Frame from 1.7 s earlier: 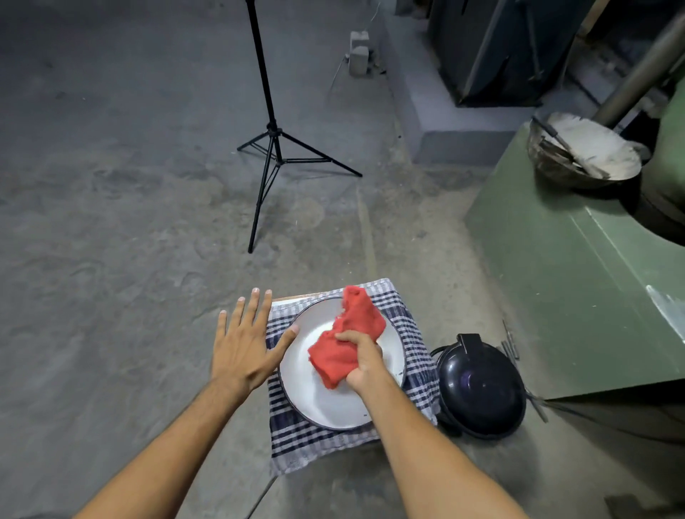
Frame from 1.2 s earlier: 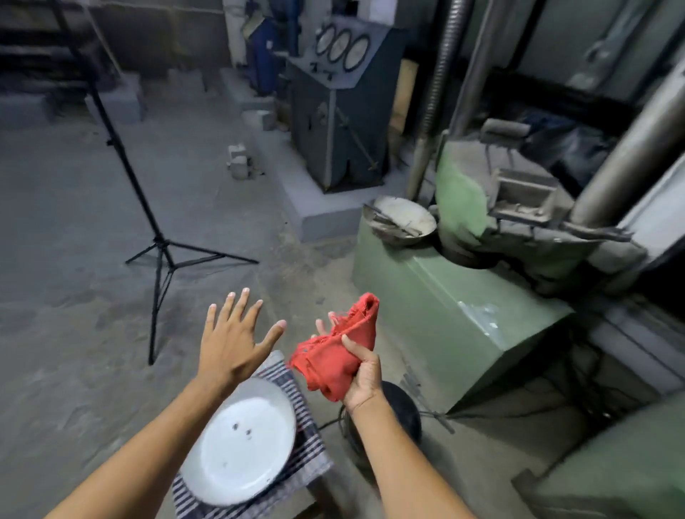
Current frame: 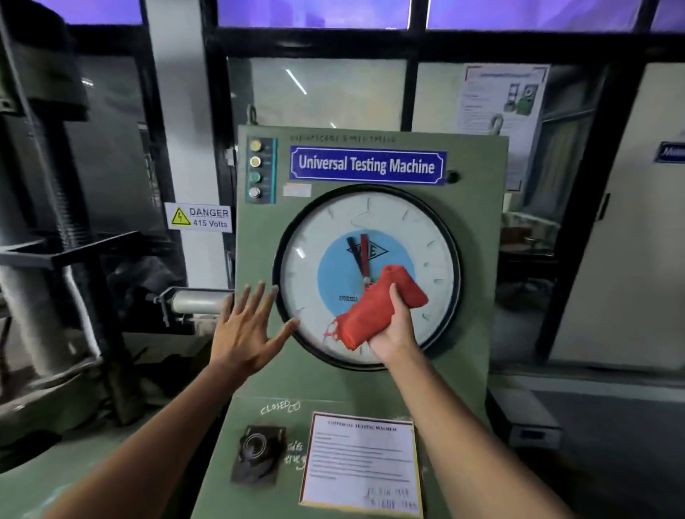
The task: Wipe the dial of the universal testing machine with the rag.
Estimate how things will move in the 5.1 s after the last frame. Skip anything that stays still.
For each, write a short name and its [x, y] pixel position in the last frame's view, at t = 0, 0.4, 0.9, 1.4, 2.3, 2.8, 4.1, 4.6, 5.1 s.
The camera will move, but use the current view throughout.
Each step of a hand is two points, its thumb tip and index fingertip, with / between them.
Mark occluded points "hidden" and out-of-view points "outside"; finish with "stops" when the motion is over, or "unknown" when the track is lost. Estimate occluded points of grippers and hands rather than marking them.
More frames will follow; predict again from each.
red rag: [377, 307] [412, 251] [384, 239] [368, 230] [386, 226] [380, 245] [366, 238] [421, 240] [427, 241]
left hand: [296, 318]/[273, 283] [326, 264]/[310, 235] [324, 259]/[308, 227] [321, 256]/[303, 225] [331, 241]/[317, 210] [331, 241]/[317, 209] [330, 244]/[318, 214] [339, 236]/[327, 205] [340, 236]/[328, 204]
right hand: [390, 283]/[370, 286] [402, 243]/[416, 244] [357, 237]/[379, 218] [343, 237]/[354, 210] [362, 231]/[374, 207] [358, 249]/[368, 225] [353, 253]/[348, 223] [400, 243]/[413, 218] [405, 246]/[423, 222]

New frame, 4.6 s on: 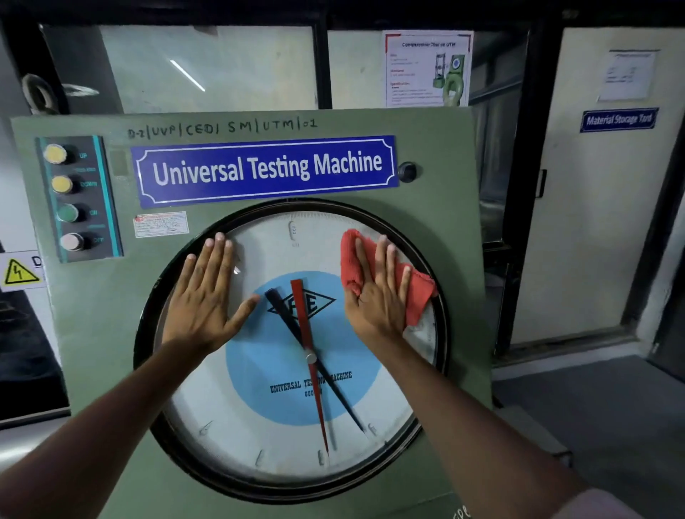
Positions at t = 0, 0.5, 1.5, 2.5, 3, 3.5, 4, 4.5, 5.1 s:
red rag: [385, 276] [395, 277] [346, 316] [399, 321] [383, 292] [307, 278] [282, 279] [326, 269] [359, 283]
left hand: [251, 293]/[220, 243] [252, 292]/[221, 242] [253, 292]/[222, 242] [254, 294]/[223, 245] [251, 293]/[219, 244] [232, 308]/[194, 265] [224, 328]/[176, 283] [224, 338]/[174, 292] [234, 333]/[177, 292]
right hand: [353, 285]/[367, 242] [361, 288]/[383, 247] [322, 327]/[323, 279] [364, 310]/[395, 278] [338, 273]/[385, 251] [272, 305]/[282, 250] [245, 306]/[243, 255] [283, 281]/[297, 233] [334, 299]/[345, 255]

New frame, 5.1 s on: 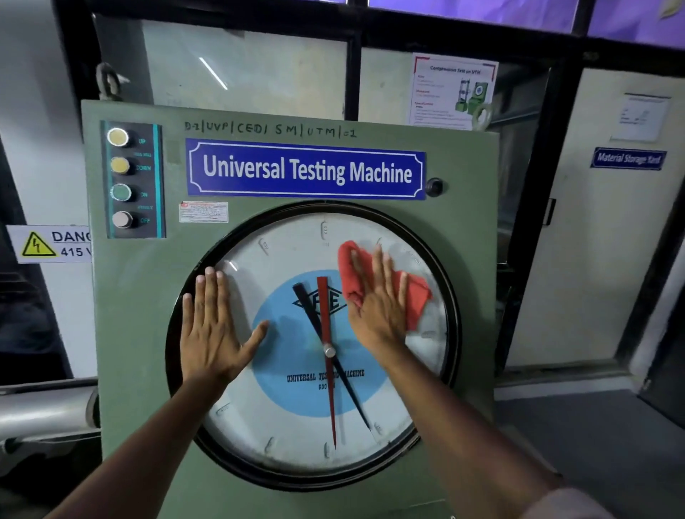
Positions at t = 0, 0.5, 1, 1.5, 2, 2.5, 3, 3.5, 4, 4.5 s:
red rag: [382, 286] [395, 270] [296, 256] [435, 287] [431, 258] [302, 224] [299, 215] [442, 276] [386, 295] [353, 264]
left hand: [263, 321]/[214, 276] [263, 321]/[213, 277] [261, 320]/[214, 275] [269, 319]/[220, 274] [281, 304]/[244, 255] [257, 318]/[214, 272] [264, 315]/[225, 268] [284, 292]/[242, 245] [273, 313]/[228, 267] [273, 289]/[241, 235]
right hand: [356, 299]/[372, 258] [363, 255]/[396, 229] [262, 277]/[259, 228] [405, 287]/[435, 254] [392, 252]/[425, 215] [257, 236]/[263, 197] [273, 234]/[270, 188] [410, 267]/[445, 243] [346, 286]/[378, 257] [346, 254]/[365, 215]

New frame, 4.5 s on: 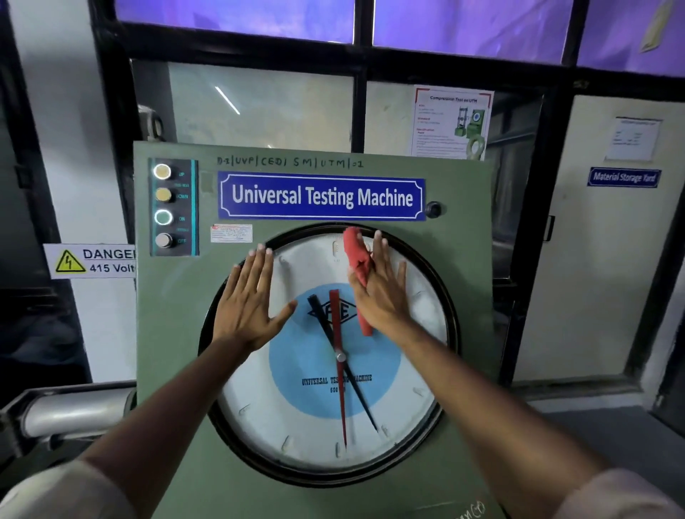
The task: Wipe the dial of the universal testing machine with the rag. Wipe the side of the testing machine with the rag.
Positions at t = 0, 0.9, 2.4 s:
red rag: [361, 278] outside hidden
left hand: [293, 300]/[265, 253] outside unknown
right hand: [355, 269]/[371, 236] outside unknown

